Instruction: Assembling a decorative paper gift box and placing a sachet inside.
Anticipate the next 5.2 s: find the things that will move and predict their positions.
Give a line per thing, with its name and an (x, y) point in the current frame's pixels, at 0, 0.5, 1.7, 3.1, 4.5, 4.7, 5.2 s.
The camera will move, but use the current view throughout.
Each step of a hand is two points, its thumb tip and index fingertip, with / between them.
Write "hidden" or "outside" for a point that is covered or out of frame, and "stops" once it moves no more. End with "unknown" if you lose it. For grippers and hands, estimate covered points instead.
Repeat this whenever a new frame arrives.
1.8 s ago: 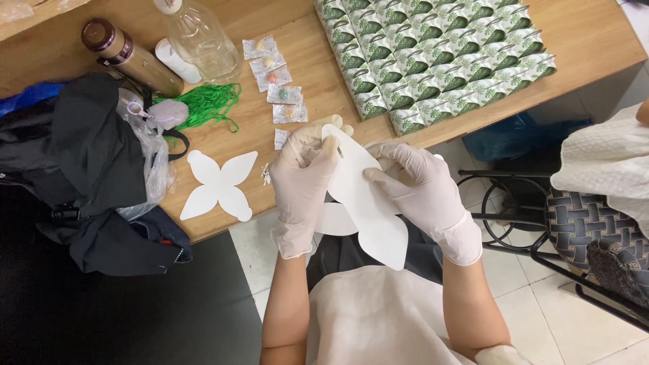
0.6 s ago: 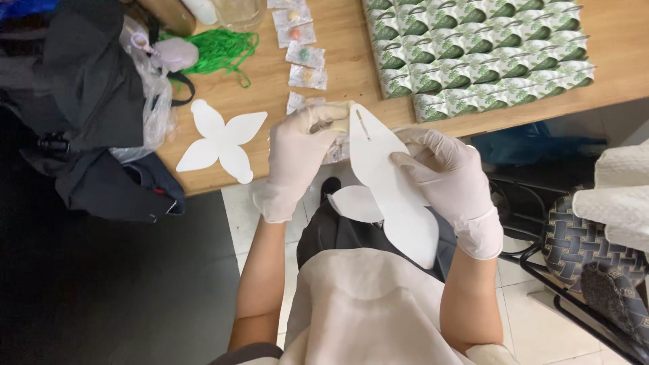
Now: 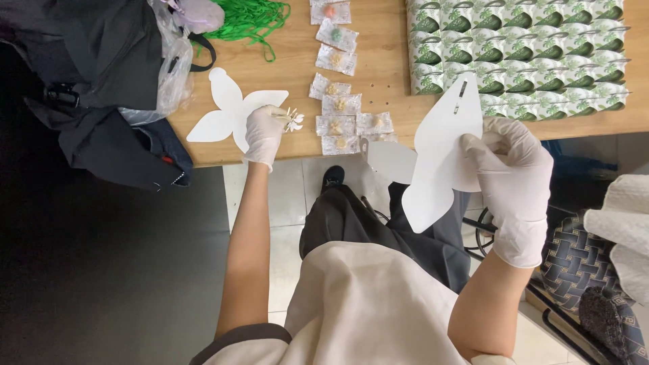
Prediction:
green and white petal-shaped paper gift box: (434, 167) (444, 136) (439, 188) (449, 208) (440, 209) stops
left hand: (289, 117)/(288, 116) (294, 112)/(293, 114) (423, 136)/(426, 116) (429, 128)/(426, 101) (420, 120)/(422, 107) (390, 98)/(411, 104) (415, 123)/(415, 97)
right hand: (466, 141)/(474, 124) (495, 124)/(503, 116) (457, 154)/(473, 124) (455, 160)/(469, 127) (450, 165)/(459, 136) stops

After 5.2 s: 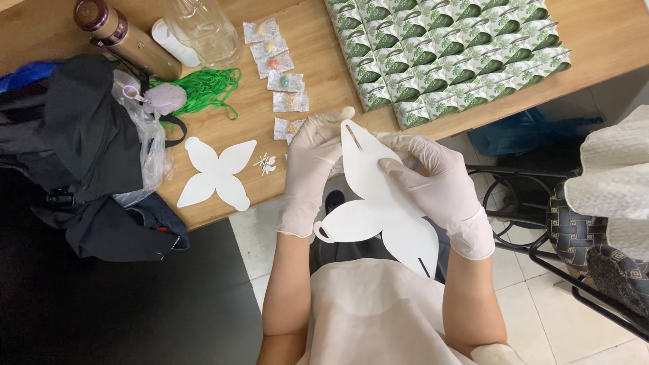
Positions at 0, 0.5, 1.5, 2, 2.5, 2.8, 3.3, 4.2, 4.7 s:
green and white petal-shaped paper gift box: (391, 211) (398, 200) (396, 156) (358, 149) (350, 150) (338, 159) (339, 161) (384, 191) (463, 178)
clear sachet with pale yellow contents: hidden (331, 145) (331, 145) (331, 145) (331, 145) (331, 145) (331, 145) (331, 145) (349, 142)
left hand: (350, 139)/(344, 116) (270, 112)/(260, 98) (274, 154)/(295, 139) (340, 151)/(343, 135) (359, 176)/(342, 130) (343, 156)/(308, 117) (353, 170)/(317, 129) (393, 222)/(358, 164) (347, 149)/(342, 130)
right hand: (384, 165)/(384, 139) (393, 163)/(394, 139) (434, 126)/(438, 108) (405, 166)/(405, 157) (383, 152)/(387, 138) (375, 155)/(374, 144) (376, 160)/(375, 147) (398, 196)/(395, 188) (474, 188)/(470, 187)

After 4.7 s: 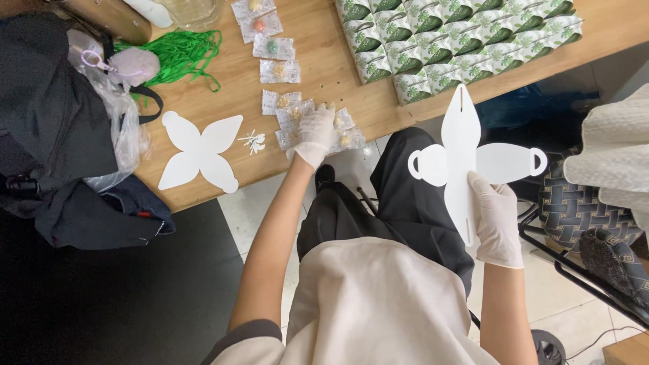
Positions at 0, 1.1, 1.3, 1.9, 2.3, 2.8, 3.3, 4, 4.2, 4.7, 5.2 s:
green and white petal-shaped paper gift box: (461, 164) (433, 151) (406, 142) (357, 117) (342, 113) stops
clear sachet with pale yellow contents: (339, 120) (335, 97) (334, 102) (348, 95) (340, 99) (346, 106) (343, 106) (343, 111) (341, 113) (340, 111) hidden
left hand: (337, 128)/(332, 107) (341, 90)/(323, 83) (324, 93)/(333, 96) (361, 100)/(348, 89) (345, 103)/(336, 96) (348, 109)/(340, 104) (345, 113)/(339, 106) (337, 102)/(337, 101) (304, 115)/(291, 117) (310, 128)/(292, 132) (349, 134)/(342, 112)
right hand: (472, 176)/(467, 174) (446, 159)/(444, 157) (420, 149)/(418, 147) (369, 119)/(369, 117) (351, 117)/(353, 117) (357, 117)/(360, 114) (354, 107)/(363, 102) (344, 112)/(360, 106) (345, 112)/(361, 103) (342, 110)/(356, 109) (345, 117)/(355, 105)

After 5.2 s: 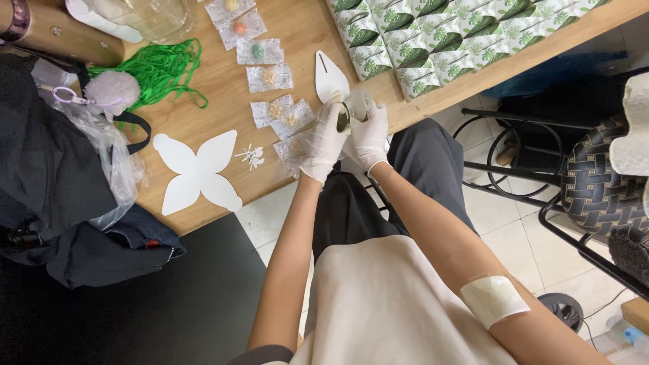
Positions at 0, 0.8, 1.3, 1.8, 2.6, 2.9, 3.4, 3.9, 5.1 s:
green and white petal-shaped paper gift box: (343, 114) (340, 118) (351, 104) (352, 109) (348, 112) (345, 111) (345, 108) (348, 108) (354, 113)
left hand: (351, 130)/(342, 108) (340, 125)/(338, 88) (356, 110)/(355, 73) (364, 116)/(355, 77) (331, 110)/(315, 79) (300, 110)/(275, 99) (299, 108)/(279, 100) (342, 114)/(343, 94) (351, 117)/(353, 98)
right hand: (346, 113)/(357, 98) (341, 121)/(344, 116) (355, 110)/(361, 89) (364, 109)/(369, 104) (359, 104)/(357, 101) (357, 106)/(354, 104) (357, 107)/(353, 104) (354, 106)/(354, 102) (359, 109)/(358, 105)

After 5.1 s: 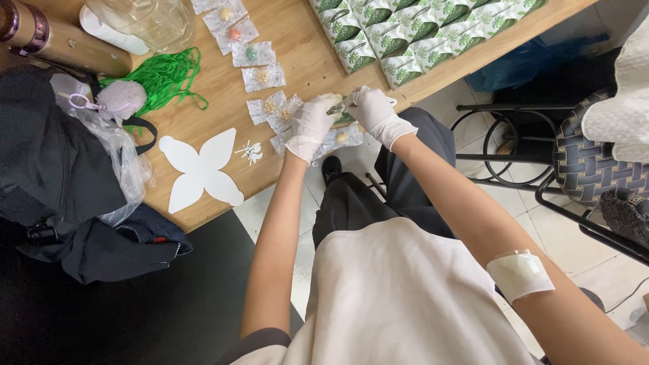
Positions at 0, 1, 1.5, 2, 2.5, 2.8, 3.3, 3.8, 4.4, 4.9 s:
green and white petal-shaped paper gift box: (343, 112) (345, 110) (345, 110) (344, 111) (343, 114) (349, 115) (348, 111) (352, 111) (352, 113) (357, 104)
left hand: (339, 115)/(340, 97) (343, 114)/(338, 102) (342, 114)/(336, 102) (343, 113)/(338, 103) (341, 113)/(337, 107) (339, 111)/(340, 107) (334, 114)/(339, 107) (344, 111)/(348, 108) (340, 113)/(343, 108) (336, 126)/(326, 110)
right hand: (348, 108)/(347, 104) (353, 108)/(351, 102) (351, 108)/(350, 102) (345, 106)/(352, 113) (348, 109)/(353, 114) (348, 109)/(352, 113) (353, 110)/(355, 113) (354, 108)/(357, 112) (355, 108)/(362, 115) (370, 98)/(367, 95)

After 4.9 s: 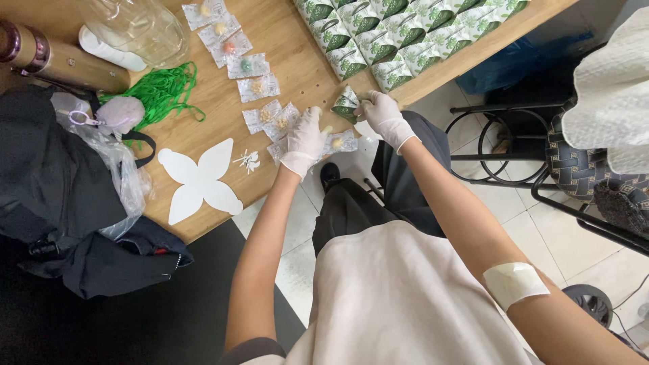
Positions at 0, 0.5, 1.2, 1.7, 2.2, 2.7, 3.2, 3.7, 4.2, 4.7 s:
left hand: (330, 130)/(319, 115) (349, 143)/(341, 137) (418, 182)/(415, 184) (293, 89)/(303, 75) (267, 99)/(284, 87) (343, 155)/(334, 126) (335, 142)/(330, 121) (332, 151)/(325, 124) (324, 113)/(305, 93) (354, 113)/(353, 83)
right hand: (362, 102)/(359, 98) (356, 92)/(353, 83) (423, 38)/(381, 27) (314, 197)/(338, 179) (300, 222)/(313, 216) (347, 100)/(345, 98) (349, 95)/(343, 91) (363, 84)/(360, 80) (361, 104)/(358, 97) (363, 103)/(364, 93)

